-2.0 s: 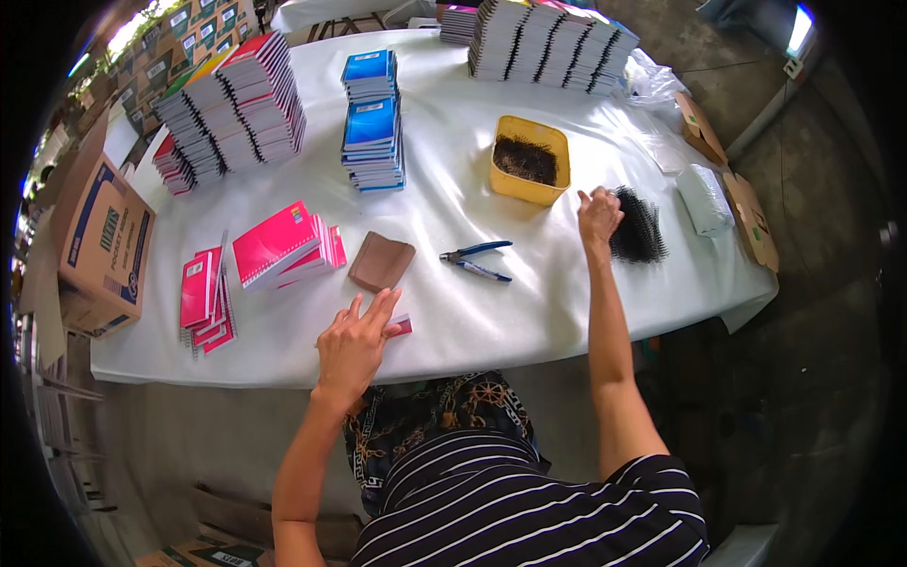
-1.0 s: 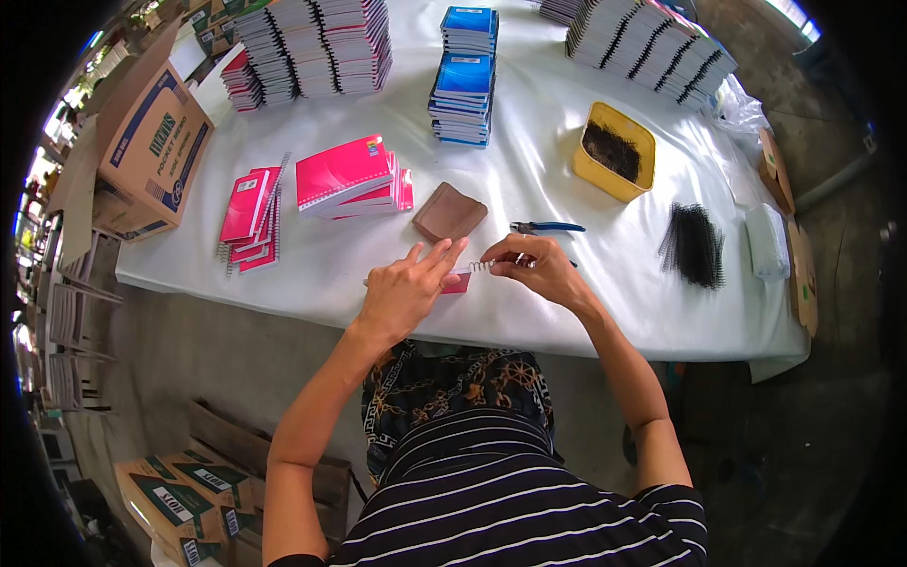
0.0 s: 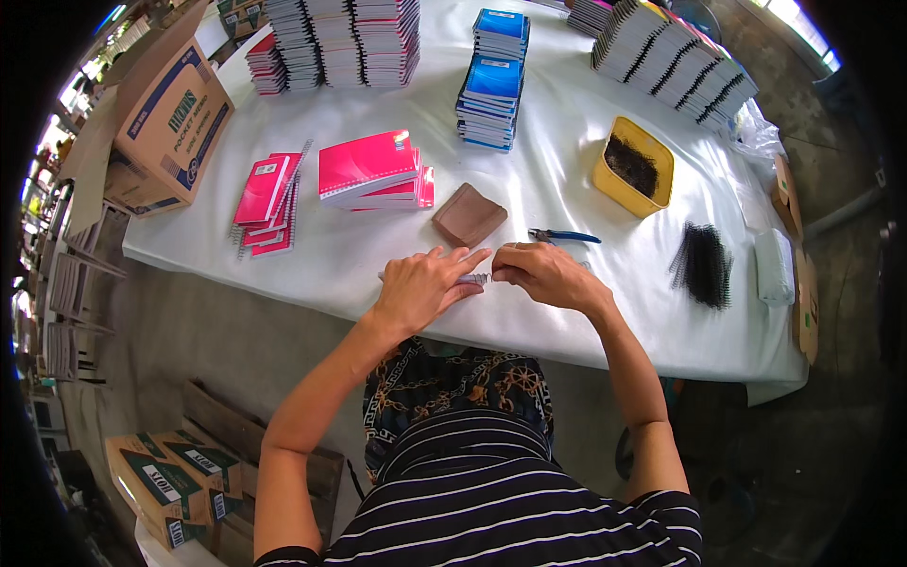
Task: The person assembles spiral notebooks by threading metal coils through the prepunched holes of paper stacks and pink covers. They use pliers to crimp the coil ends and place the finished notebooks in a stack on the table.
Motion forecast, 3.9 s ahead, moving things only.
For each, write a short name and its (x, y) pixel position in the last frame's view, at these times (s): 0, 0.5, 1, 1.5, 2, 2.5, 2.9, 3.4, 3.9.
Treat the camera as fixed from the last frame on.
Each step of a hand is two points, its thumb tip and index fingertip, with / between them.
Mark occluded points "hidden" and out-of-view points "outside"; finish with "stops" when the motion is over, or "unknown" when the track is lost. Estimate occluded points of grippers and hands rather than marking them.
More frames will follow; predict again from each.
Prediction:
brown rubber pad: (469, 217) (469, 217) (486, 213) (488, 262) (478, 241) (452, 247) (445, 252) (438, 245) (468, 215)
pink pocket notebook: (442, 282) (439, 282) (442, 284) (439, 280) (441, 269) (438, 266) (439, 271) (443, 269) (424, 267)
black metal spiral coil: (514, 276) (511, 278) (517, 279) (505, 287) (489, 259) (477, 265) (471, 268) (460, 263) (462, 253)
left hand: (481, 294)/(488, 246) (474, 294)/(483, 263) (460, 292)/(465, 237) (452, 287)/(454, 234) (447, 277)/(444, 209) (437, 272)/(389, 195) (437, 268)/(391, 195) (437, 273)/(394, 202) (406, 266)/(415, 221)
right hand: (503, 279)/(501, 273) (504, 244)/(502, 239) (490, 245)/(478, 212) (516, 270)/(482, 255) (499, 253)/(472, 240) (491, 256)/(451, 239) (482, 258)/(442, 243) (461, 256)/(439, 239) (415, 264)/(419, 248)

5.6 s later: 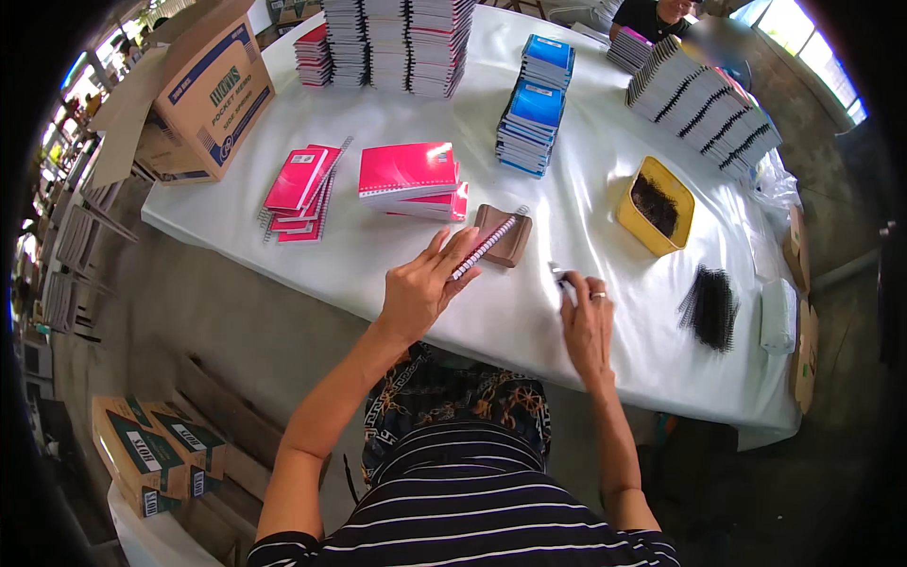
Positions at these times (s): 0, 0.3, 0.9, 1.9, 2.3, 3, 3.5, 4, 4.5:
blue-handled pliers: (565, 285) (502, 305) (488, 321) (596, 289) stops
pink pocket notebook: (469, 254) (468, 242) (454, 254) (296, 169) stops
pink pocket notebook: (407, 167) (407, 167) (407, 167) (407, 167) (415, 154) (482, 151) (473, 289) (506, 295) (488, 294)
black metal spiral coil: (489, 244) (484, 240) (468, 252) (315, 167) stops
left hand: (473, 268)/(472, 228) (471, 268)/(470, 225) (460, 279)/(462, 238) (374, 231)/(344, 184) (382, 263)/(355, 221) (466, 232)/(412, 189) (444, 293)/(453, 251) (503, 302)/(518, 266) (476, 299)/(494, 261)
right hand: (565, 300)/(570, 276) (496, 320)/(504, 286) (497, 302)/(477, 314) (422, 156)/(425, 150) (431, 144)/(441, 137) (510, 179)/(504, 183) (484, 297)/(493, 283) (654, 264)/(665, 259) (699, 272)/(703, 274)

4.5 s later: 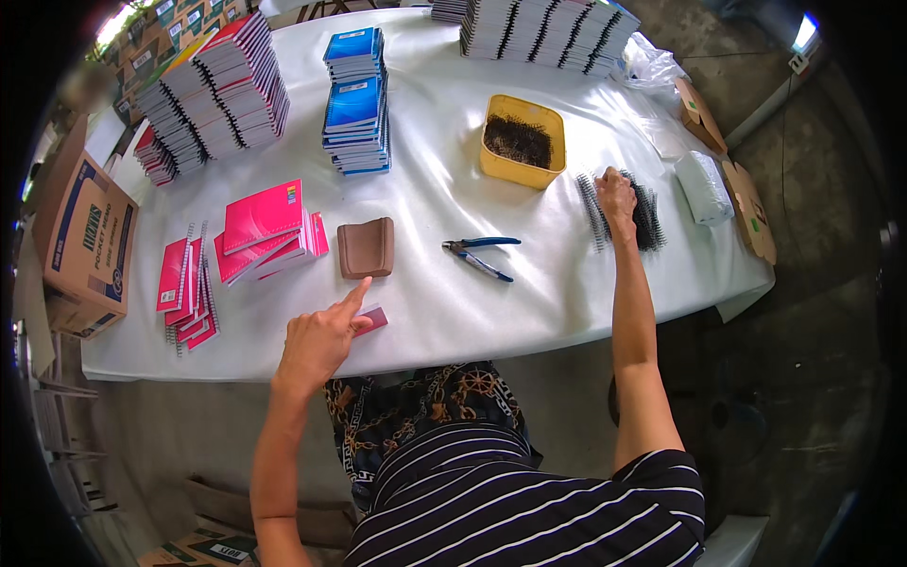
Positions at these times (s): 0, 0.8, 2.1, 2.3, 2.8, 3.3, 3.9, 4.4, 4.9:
brown rubber pad: (366, 248) (366, 248) (366, 248) (396, 232) (399, 276) (408, 263) (369, 272) (351, 286) (359, 250)
pink pocket notebook: (354, 325) (337, 331) (335, 336) (330, 341) (332, 341) (337, 337) (315, 337) (303, 342) (317, 333)
black metal spiral coil: (618, 207) (415, 282) (423, 297) (409, 291) (411, 290) (394, 278) (383, 294) (360, 303) (359, 297)
left hand: (368, 321)/(367, 278) (369, 317)/(367, 275) (384, 326)/(388, 292) (375, 313)/(367, 257) (378, 310)/(356, 253) (379, 307)/(359, 248) (349, 314)/(331, 248) (342, 312)/(288, 251) (333, 316)/(333, 276)
right hand: (598, 182)/(604, 183) (405, 290)/(395, 282) (390, 258)/(379, 234) (406, 255)/(389, 226) (428, 269)/(388, 265) (416, 270)/(390, 265) (390, 266)/(369, 266) (362, 281)/(340, 276) (398, 245)/(388, 218)

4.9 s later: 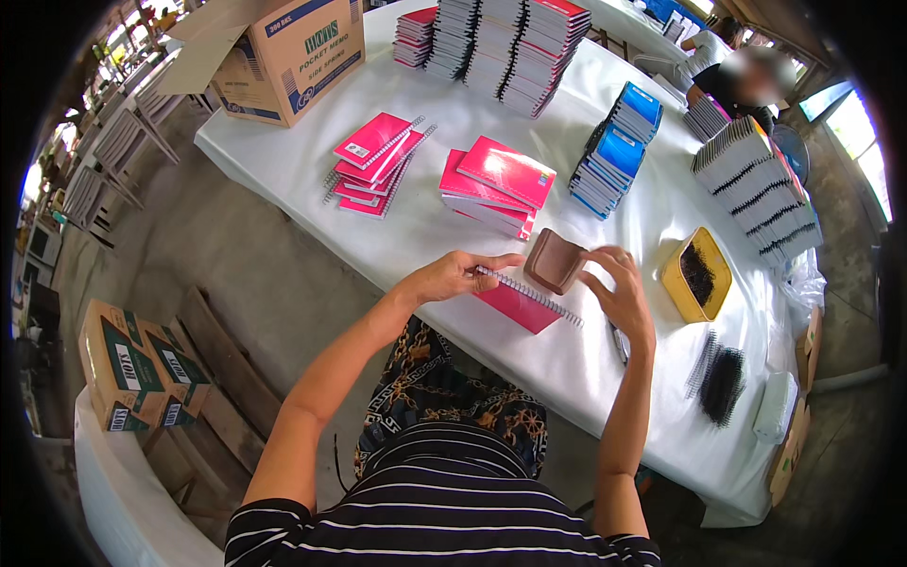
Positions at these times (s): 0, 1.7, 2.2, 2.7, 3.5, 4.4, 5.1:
blue-handled pliers: (619, 342) (540, 330) (534, 327) (630, 329) stops
pink pocket notebook: (519, 301) (524, 271) (510, 254) (410, 89) (379, 159) (364, 190) (376, 174)
black metal spiral coil: (527, 293) (537, 270) (526, 261) (381, 68) (407, 163) hidden (401, 176)
small pile of pink spiral notebooks: (373, 174) (373, 174) (373, 174) (373, 174) (366, 186) (364, 195) (374, 187)
left hand: (499, 290)/(515, 261) (508, 292)/(528, 246) (495, 286)/(517, 242) (333, 93)/(370, 52) (375, 153)/(374, 141) (350, 219)/(369, 219) (345, 172)/(332, 136)
right hand: (582, 281)/(588, 255) (523, 338)/(547, 315) (544, 332)/(534, 335) (489, 201)/(541, 134) (399, 171)/(404, 160) (359, 140)/(383, 128) (525, 163)/(531, 148)

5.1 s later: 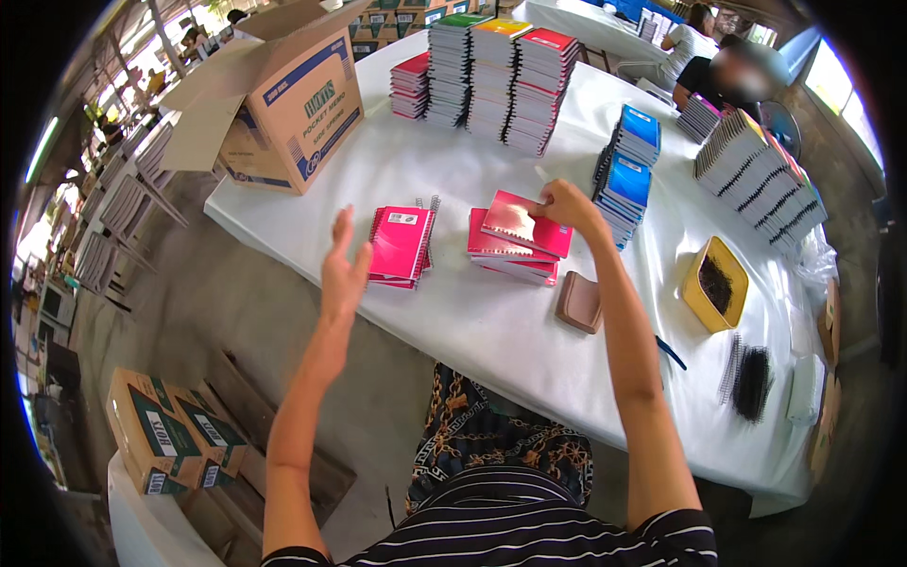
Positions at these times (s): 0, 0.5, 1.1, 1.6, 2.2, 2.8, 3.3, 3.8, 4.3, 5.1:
brown rubber pad: (581, 302) (581, 302) (581, 302) (581, 302) (581, 302) (581, 302) (581, 302) (581, 302) (618, 341) (590, 353)
pink pocket notebook: (527, 224) (568, 296) (541, 350) (550, 355) (551, 362) (551, 356) (550, 355) (550, 357) (556, 361) (548, 364)
black metal spiral coil: hidden hidden hidden hidden (732, 367) (613, 358) (611, 359) (603, 372) (612, 379) (582, 383)
left hand: (368, 243)/(349, 208) (558, 325)/(551, 287) (537, 361)/(503, 281) (577, 366)/(581, 294) (562, 374)/(583, 334) (565, 362)/(583, 328) (565, 357)/(579, 325) (573, 370)/(598, 338) (561, 364)/(581, 316) (544, 369)/(554, 330)
right hand: (539, 209)/(542, 192) (579, 304)/(576, 296) (546, 359)/(561, 345) (543, 362)/(554, 349) (729, 339)/(734, 341) (596, 361)/(597, 350) (595, 361)/(596, 348) (591, 374)/(590, 368) (630, 349)/(611, 331) (598, 368)/(577, 348)

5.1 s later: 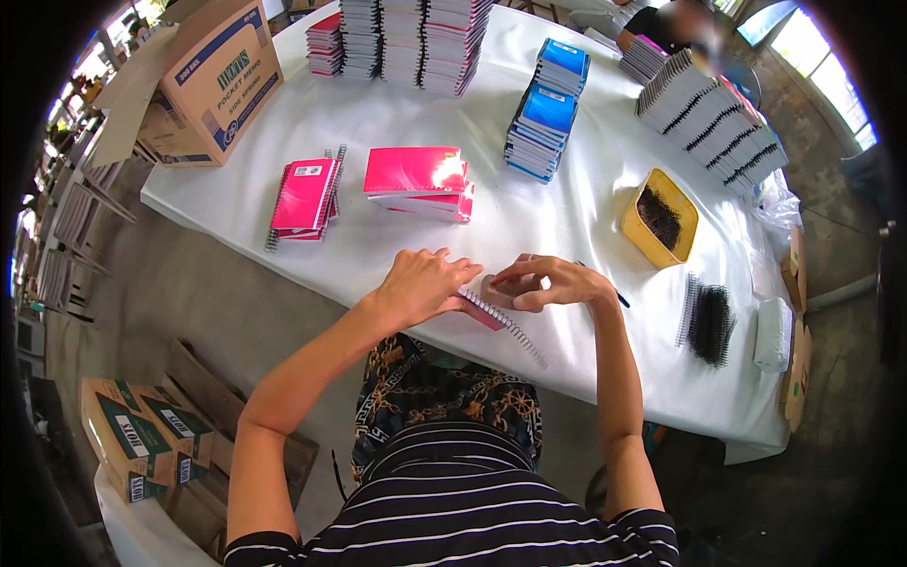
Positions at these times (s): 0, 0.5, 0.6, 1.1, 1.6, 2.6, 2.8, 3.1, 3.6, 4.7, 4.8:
brown rubber pad: (512, 291) (493, 281) (486, 290) (475, 270) (495, 234) stops
blue-handled pliers: (621, 299) (621, 299) (621, 299) (621, 299) (621, 299) (515, 312) (507, 331) (596, 279) (614, 297) stops
pink pocket notebook: (469, 306) (464, 300) (464, 299) (469, 295) (456, 290) (482, 256) (473, 250) (357, 142) (292, 170) stops
pink pocket notebook: (412, 170) (412, 170) (412, 170) (412, 170) (412, 170) (412, 170) (412, 170) (412, 170) (412, 170) (482, 208) (505, 246)
black metal spiral coil: (509, 325) (492, 310) (487, 309) (478, 291) (465, 281) (499, 253) (496, 255) (379, 148) (315, 163) stops
left hand: (466, 312)/(475, 269) (456, 302)/(462, 230) (460, 300)/(462, 224) (457, 294)/(461, 238) (453, 295)/(468, 268) (484, 280)/(488, 236) (478, 280)/(493, 239) (335, 187)/(359, 139) (377, 202)/(355, 144) (469, 254)/(466, 228) (468, 268)/(476, 234)
right hand: (523, 307)/(502, 288) (506, 290)/(480, 269) (503, 295)/(476, 273) (492, 277)/(476, 257) (473, 292)/(475, 276) (501, 326)/(511, 290) (514, 313)/(496, 330) (596, 286)/(598, 276) (445, 151)/(466, 151) (500, 247)/(496, 244) (502, 275)/(524, 257)

